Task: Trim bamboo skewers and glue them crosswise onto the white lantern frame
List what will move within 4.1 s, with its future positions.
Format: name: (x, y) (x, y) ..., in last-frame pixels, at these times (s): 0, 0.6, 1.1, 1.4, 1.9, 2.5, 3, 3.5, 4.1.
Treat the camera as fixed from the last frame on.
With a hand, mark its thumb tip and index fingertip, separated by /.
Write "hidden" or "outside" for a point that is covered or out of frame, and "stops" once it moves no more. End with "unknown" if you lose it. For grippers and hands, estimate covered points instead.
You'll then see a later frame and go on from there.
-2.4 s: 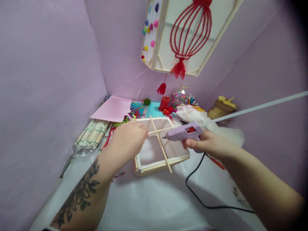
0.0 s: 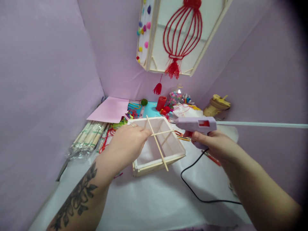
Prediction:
lilac hot glue gun: (197, 126) (197, 127) (196, 127) (195, 128) (195, 127) (217, 136) (217, 147) (219, 148) (240, 161)
left hand: (144, 138)/(150, 135) (142, 139)/(150, 138) (142, 139)/(149, 139) (142, 140)/(149, 139) (153, 132)/(154, 126) (148, 126)/(142, 107) unknown
right hand: (189, 132)/(182, 128) (191, 133)/(182, 131) (189, 134)/(182, 132) (188, 134)/(181, 132) (188, 135)/(181, 133) (209, 144)/(198, 143) (208, 152)/(199, 151) (208, 151)/(200, 151) (230, 169)/(213, 160)

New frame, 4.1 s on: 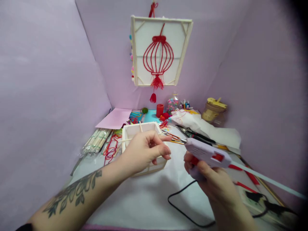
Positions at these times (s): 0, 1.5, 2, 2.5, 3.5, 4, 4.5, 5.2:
lilac hot glue gun: (208, 155) (222, 167) (232, 191) (229, 197) (237, 198) (235, 199) (232, 200) (237, 205)
right hand: (197, 161)/(189, 157) (210, 173)/(201, 168) (220, 198)/(216, 189) (222, 203)/(212, 198) (229, 206)/(217, 200) (227, 206)/(216, 200) (222, 207)/(212, 201) (227, 215)/(216, 205)

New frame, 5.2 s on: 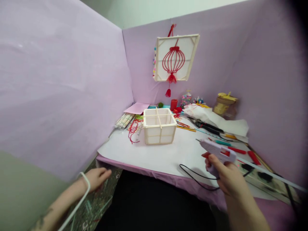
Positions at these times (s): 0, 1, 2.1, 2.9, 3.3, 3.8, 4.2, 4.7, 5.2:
lilac hot glue gun: (218, 152) (204, 131) (197, 116) (188, 118) (188, 118) (185, 119) stops
left hand: (108, 179)/(105, 180) (133, 110)/(135, 113) (152, 114)/(156, 116) (151, 114)/(155, 116) (150, 115)/(155, 116) (149, 116)/(155, 117) stops
right hand: (208, 154)/(205, 157) (195, 134)/(191, 137) (188, 118)/(188, 120) (181, 120)/(184, 126) (180, 120)/(184, 126) (178, 121)/(183, 123) (178, 121)/(180, 121) (178, 118)/(182, 121) (178, 119)/(183, 121)

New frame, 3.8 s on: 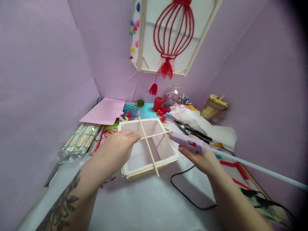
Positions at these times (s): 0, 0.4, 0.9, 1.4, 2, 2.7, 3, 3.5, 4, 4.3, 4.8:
lilac hot glue gun: (188, 142) (186, 144) (186, 141) (186, 141) (187, 140) (188, 140) (187, 140) (185, 139) (188, 140) (198, 137) (221, 156)
left hand: (130, 142)/(140, 140) (129, 143)/(141, 139) (127, 143)/(140, 140) (127, 145)/(141, 140) (128, 145)/(140, 140) (127, 144)/(139, 141) (126, 145)/(140, 141) (126, 145)/(139, 141) (126, 145)/(139, 141) (127, 145)/(139, 140) (115, 118)/(116, 111)
right hand: (178, 147)/(183, 148) (179, 147)/(181, 146) (178, 144)/(185, 147) (178, 143)/(186, 147) (179, 145)/(188, 149) (179, 146)/(187, 148) (178, 146)/(186, 148) (178, 144)/(184, 147) (179, 146)/(184, 147) (186, 143)/(184, 144) (207, 159)/(196, 161)

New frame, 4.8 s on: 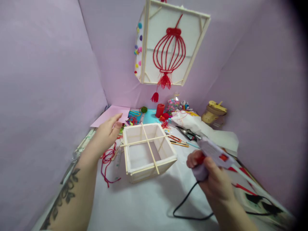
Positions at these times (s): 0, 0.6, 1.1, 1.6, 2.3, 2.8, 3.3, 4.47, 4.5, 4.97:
lilac hot glue gun: (214, 155) (209, 139) (227, 147) (221, 183) (207, 200) (208, 203) (208, 200) (206, 194) (206, 194) (205, 191)
white lantern frame with crossed skewers: (148, 152) (161, 157) (167, 160) (172, 169) (173, 179) (166, 180) stops
left hand: (122, 123)/(123, 117) (135, 155)/(137, 147) (142, 180)/(142, 177) (162, 189)/(164, 185) (168, 189)/(170, 179) (168, 187)/(168, 184) (167, 187)/(167, 184) (167, 187)/(167, 186) stops
right hand: (202, 158)/(194, 161) (199, 139)/(191, 139) (214, 147)/(205, 146) (211, 192)/(201, 187) (196, 206)/(191, 205) (194, 207)/(194, 210) (195, 205)/(197, 212) (194, 202)/(199, 213) (193, 201)/(199, 212) (192, 203)/(203, 210)

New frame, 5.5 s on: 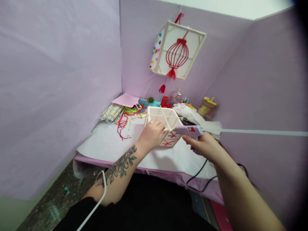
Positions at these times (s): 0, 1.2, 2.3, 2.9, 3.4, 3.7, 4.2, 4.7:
lilac hot glue gun: (190, 132) hidden (211, 153) (198, 135) (188, 132) (184, 120) hidden hidden
white lantern frame with crossed skewers: (163, 126) (169, 127) (167, 126) (166, 124) (167, 116) (166, 115) (164, 118) (165, 118)
left hand: (164, 130)/(164, 132) (158, 129)/(168, 124) (156, 131)/(172, 122) (158, 131)/(172, 121) (159, 128)/(172, 119) (158, 129)/(171, 118) (159, 129)/(170, 120) (159, 128)/(170, 121)

